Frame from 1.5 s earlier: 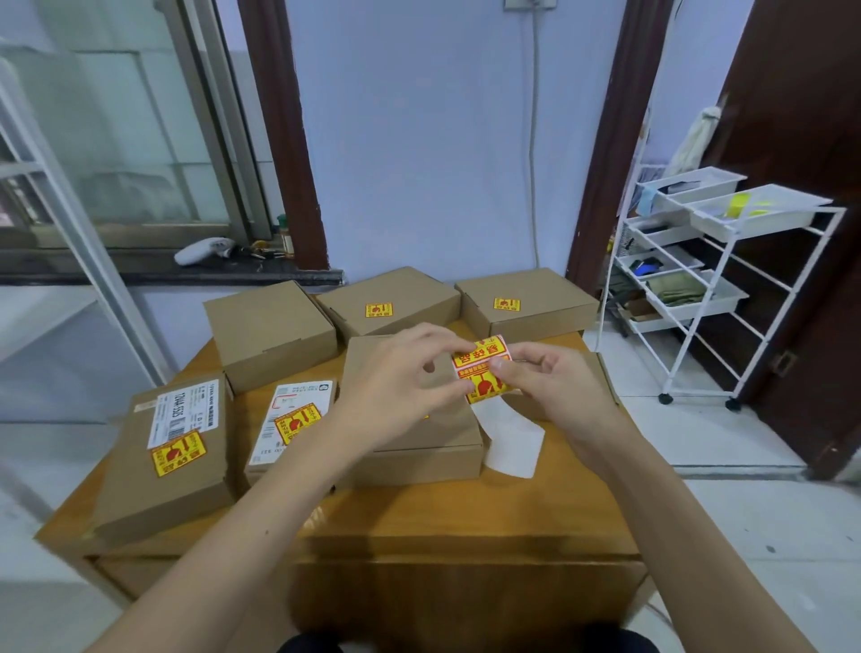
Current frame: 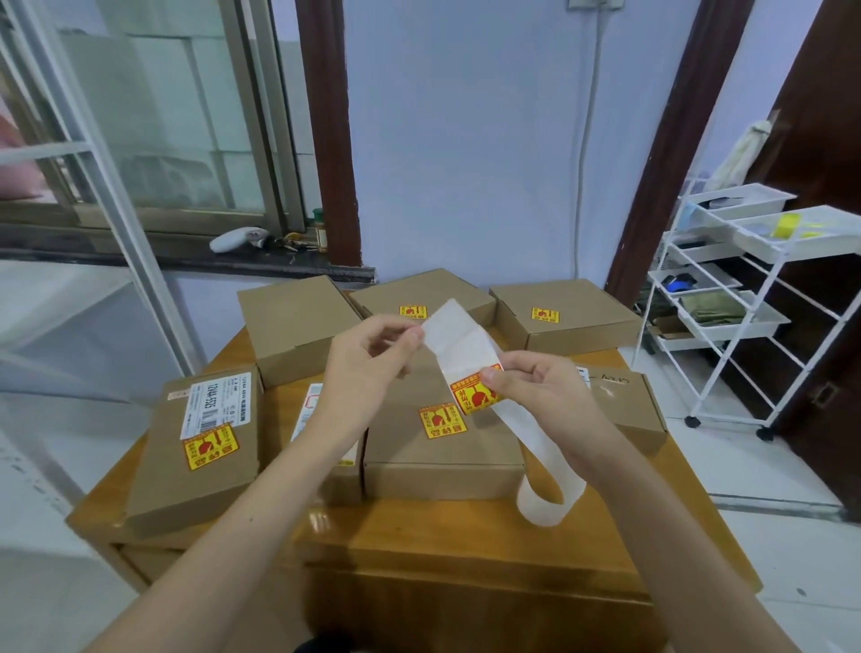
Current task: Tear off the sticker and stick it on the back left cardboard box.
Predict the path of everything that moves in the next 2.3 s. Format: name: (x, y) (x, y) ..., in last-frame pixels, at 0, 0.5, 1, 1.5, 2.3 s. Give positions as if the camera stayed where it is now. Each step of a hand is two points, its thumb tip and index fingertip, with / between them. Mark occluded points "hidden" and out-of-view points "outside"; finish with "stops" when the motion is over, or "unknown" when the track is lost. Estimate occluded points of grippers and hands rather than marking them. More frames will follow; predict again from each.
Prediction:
white sticker backing strip: (511, 415) (425, 369) (409, 363) (413, 365) (566, 461)
yellow and red fragile sticker: (447, 327) (341, 303) (299, 316) (300, 321) (297, 326)
left hand: (414, 331)/(422, 328) (311, 307)/(320, 301) (285, 314)/(287, 319) (319, 334)/(314, 322) (410, 362)/(425, 355)
right hand: (483, 369)/(467, 372) (426, 355)/(416, 354) (413, 351)/(401, 352) (420, 351)/(405, 353) (571, 405)/(558, 402)

